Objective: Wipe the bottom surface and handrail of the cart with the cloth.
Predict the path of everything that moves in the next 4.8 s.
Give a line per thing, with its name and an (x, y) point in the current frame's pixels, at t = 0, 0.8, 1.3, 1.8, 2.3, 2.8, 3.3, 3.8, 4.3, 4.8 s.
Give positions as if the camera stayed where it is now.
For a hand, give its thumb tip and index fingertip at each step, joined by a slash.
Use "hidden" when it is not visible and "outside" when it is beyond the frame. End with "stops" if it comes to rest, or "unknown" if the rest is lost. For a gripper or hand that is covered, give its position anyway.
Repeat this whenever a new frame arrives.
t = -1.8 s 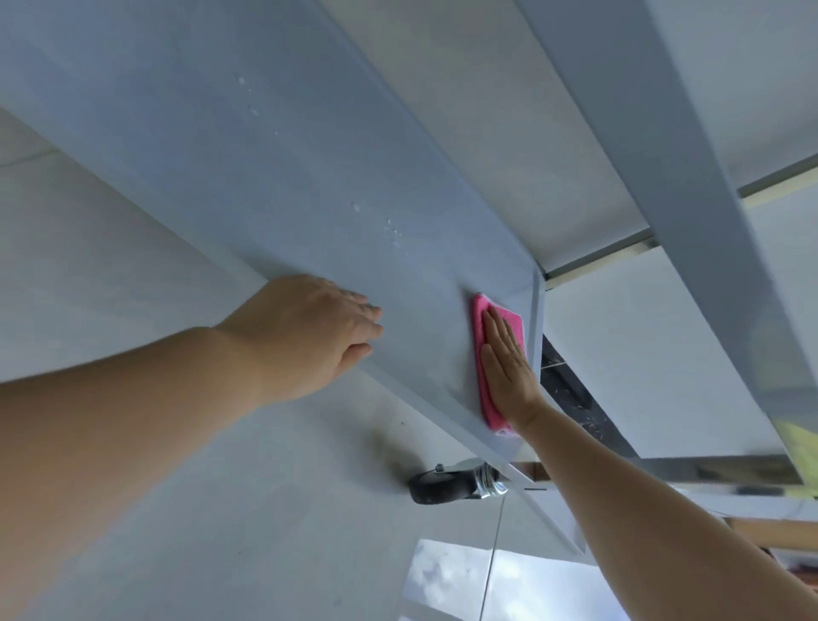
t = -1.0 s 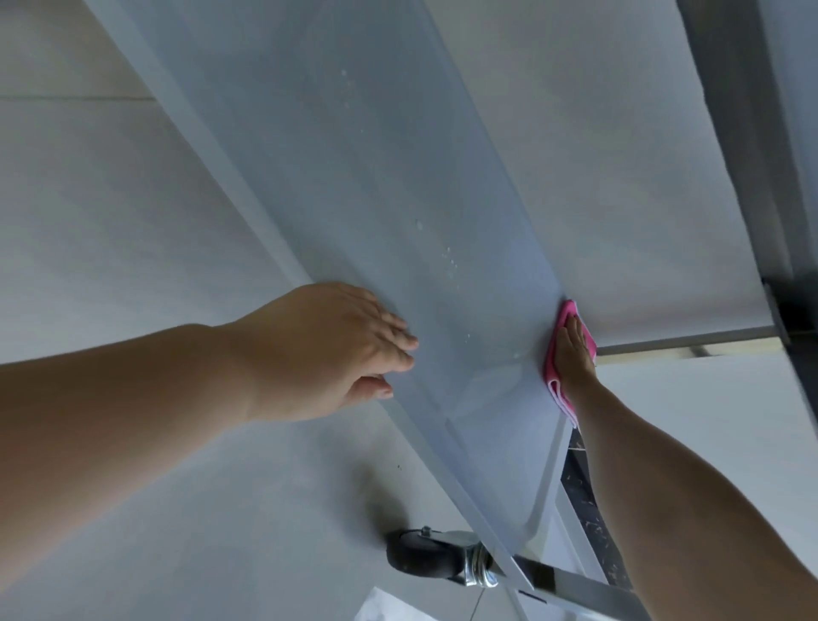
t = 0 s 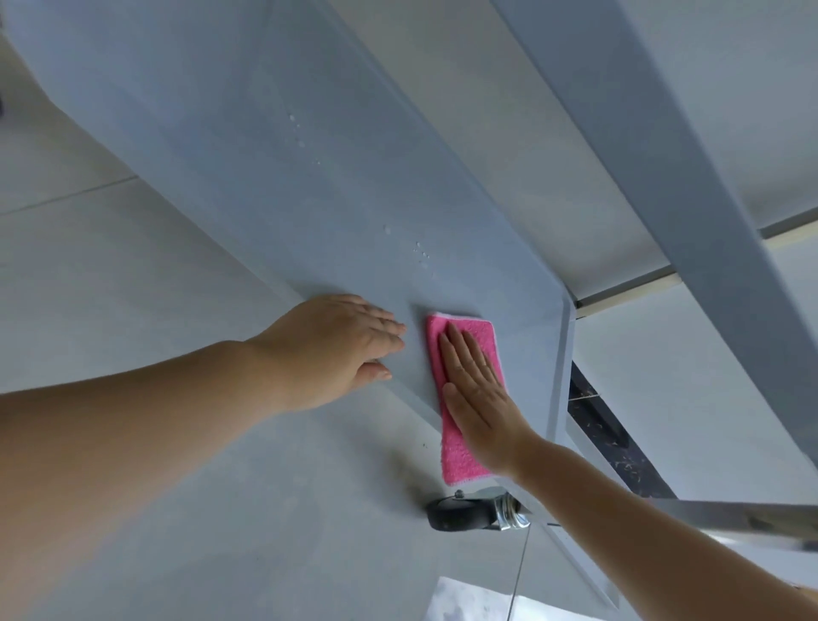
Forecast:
pink cloth: (467, 394) (505, 278) (512, 261) (455, 270) (386, 318) (344, 285) (420, 245) (466, 214) (417, 199) (278, 238)
left hand: (395, 363)/(413, 327) (276, 274)/(305, 250) (238, 256)/(279, 240) (244, 257)/(287, 236) (239, 261)/(299, 226) (175, 206)/(237, 169) (176, 207)/(226, 191) (183, 200)/(227, 195) (186, 198)/(228, 199) (198, 210)/(222, 152)
right hand: (449, 384)/(448, 335) (494, 262)/(496, 238) (493, 270)/(501, 228) (436, 260)/(439, 225) (364, 306)/(368, 256) (326, 271)/(323, 223) (411, 229)/(407, 194) (446, 195)/(453, 170) (396, 178)/(402, 153) (254, 225)/(251, 169)

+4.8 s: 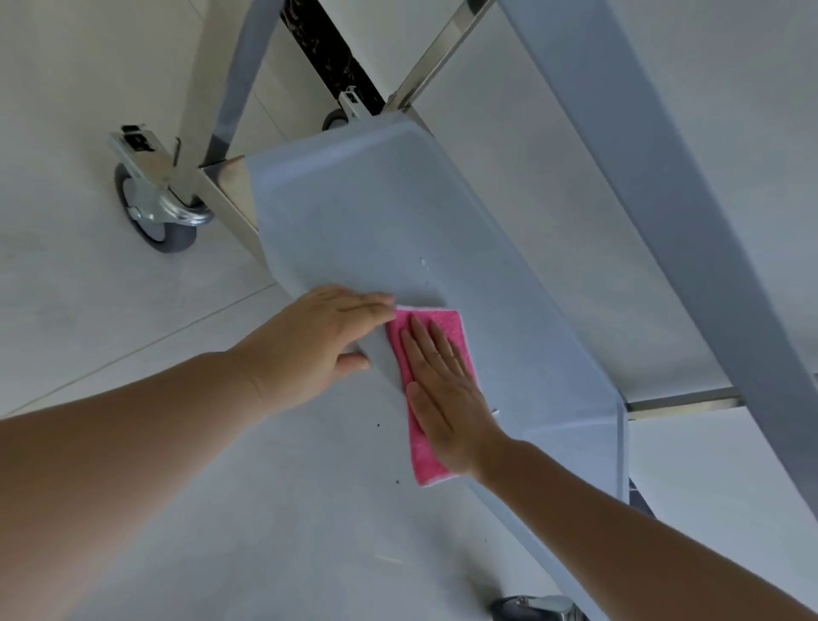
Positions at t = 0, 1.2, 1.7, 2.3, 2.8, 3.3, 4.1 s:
pink cloth: (432, 391) (481, 259) (465, 231) (332, 284) (384, 252) (425, 191) (388, 152)
left hand: (366, 360)/(390, 312) (299, 285)/(316, 260) (300, 293)/(316, 268) (311, 257)/(324, 191) (218, 261)/(262, 219) (217, 237)/(268, 218) (214, 247)/(274, 201)
right hand: (413, 378)/(410, 326) (460, 241)/(465, 229) (444, 206)/(449, 184) (308, 257)/(307, 209) (364, 224)/(364, 183) (410, 161)/(417, 152) (359, 114)/(364, 98)

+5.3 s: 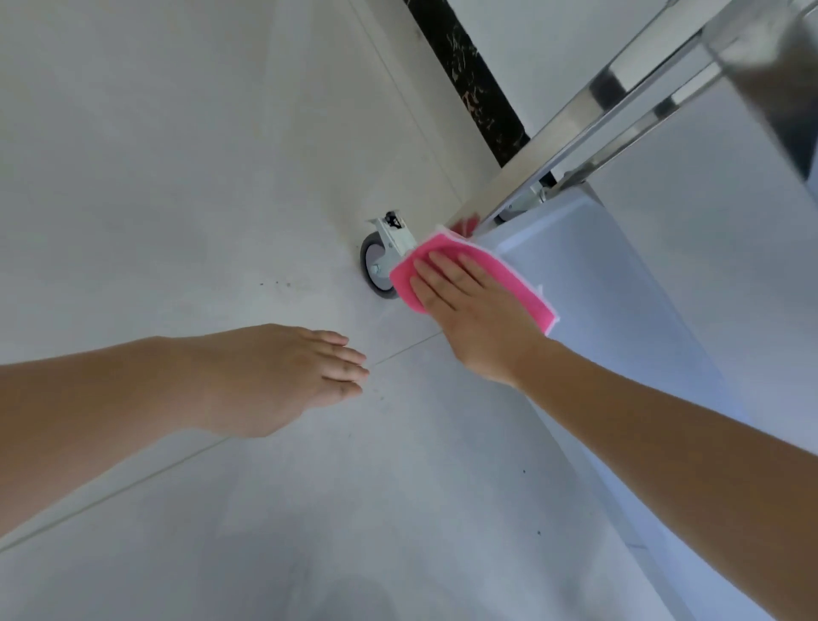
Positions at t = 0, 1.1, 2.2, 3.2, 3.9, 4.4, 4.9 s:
pink cloth: (473, 282) (585, 431) outside outside outside outside outside
left hand: (322, 387)/(376, 378) (457, 505)/(506, 501) outside outside outside outside outside
right hand: (447, 319)/(416, 272) (558, 475)/(531, 419) outside outside outside outside outside

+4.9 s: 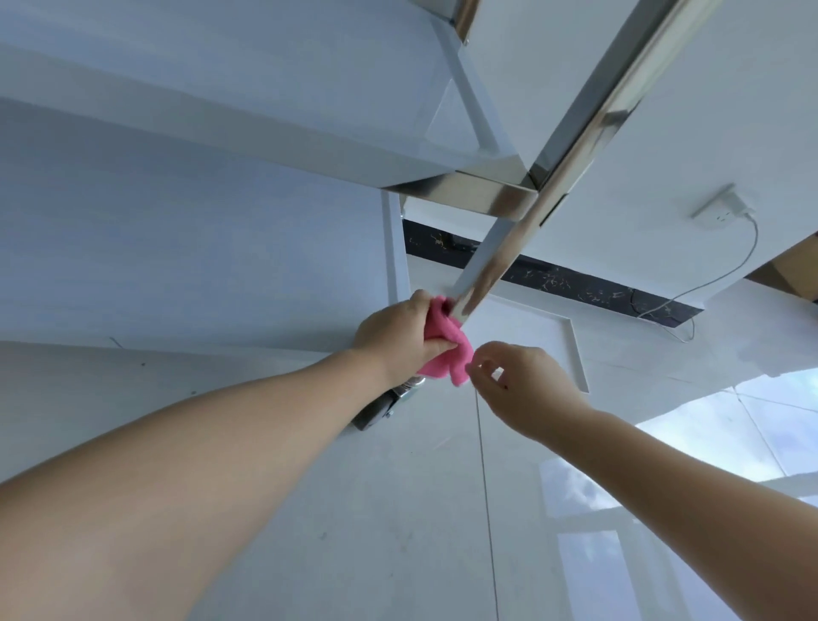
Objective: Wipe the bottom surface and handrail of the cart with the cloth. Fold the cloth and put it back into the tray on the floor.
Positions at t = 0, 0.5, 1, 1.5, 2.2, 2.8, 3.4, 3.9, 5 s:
pink cloth: (445, 343) (249, 313) outside outside outside outside hidden hidden outside
left hand: (460, 336)/(439, 308) (272, 299)/(240, 281) outside unknown
right hand: (470, 365)/(475, 371) (305, 321)/(314, 302) outside outside outside outside unknown

